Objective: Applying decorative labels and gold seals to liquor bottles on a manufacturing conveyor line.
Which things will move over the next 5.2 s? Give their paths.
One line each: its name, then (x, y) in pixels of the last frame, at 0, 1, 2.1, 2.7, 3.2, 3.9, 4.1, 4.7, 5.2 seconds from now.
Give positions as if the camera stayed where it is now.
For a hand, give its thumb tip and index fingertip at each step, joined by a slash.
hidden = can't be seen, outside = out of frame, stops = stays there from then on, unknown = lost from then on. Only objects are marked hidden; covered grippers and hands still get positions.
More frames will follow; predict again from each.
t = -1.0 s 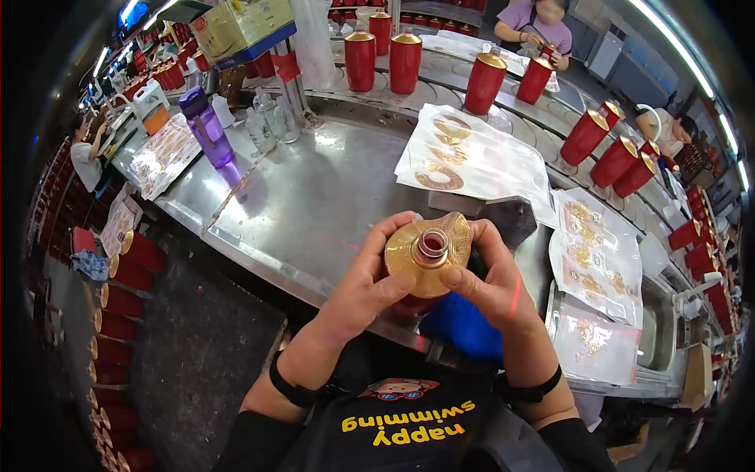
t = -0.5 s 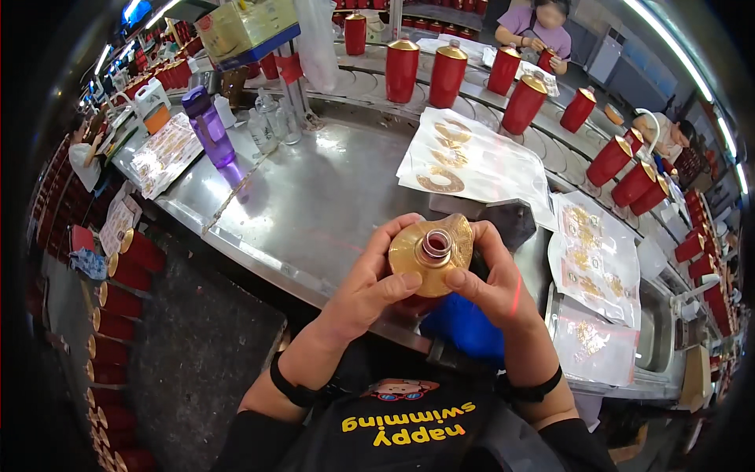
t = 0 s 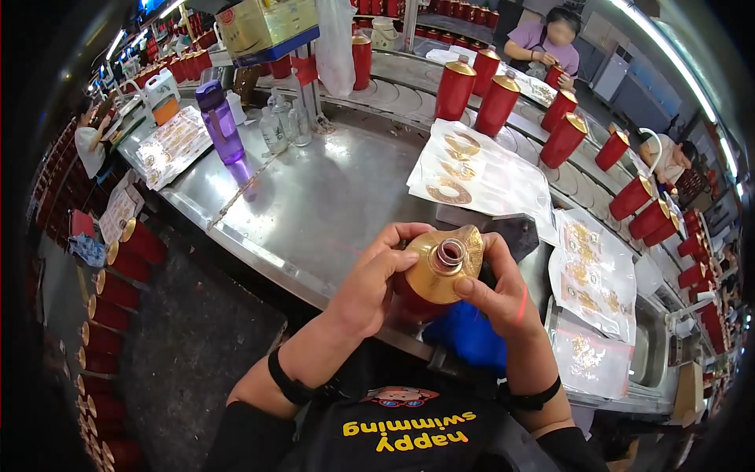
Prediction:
red liquor bottle with gold top: (436, 274) (437, 276) (443, 282) (451, 284) (451, 284) (447, 282) (451, 285) (451, 291) (432, 274)
left hand: (414, 255)/(427, 230) (417, 244)/(432, 233) (404, 262)/(422, 237) (449, 360)/(451, 316) (442, 321)/(410, 254) (452, 339)/(453, 311) (451, 344)/(442, 299) (457, 306)/(415, 241) (414, 287)/(400, 224)
right hand: (457, 285)/(463, 247) (460, 288)/(464, 251) (466, 292)/(470, 253) (471, 296)/(476, 258) (466, 293)/(478, 262) (473, 284)/(473, 264) (474, 286)/(477, 267) (483, 286)/(487, 285) (447, 272)/(448, 241)

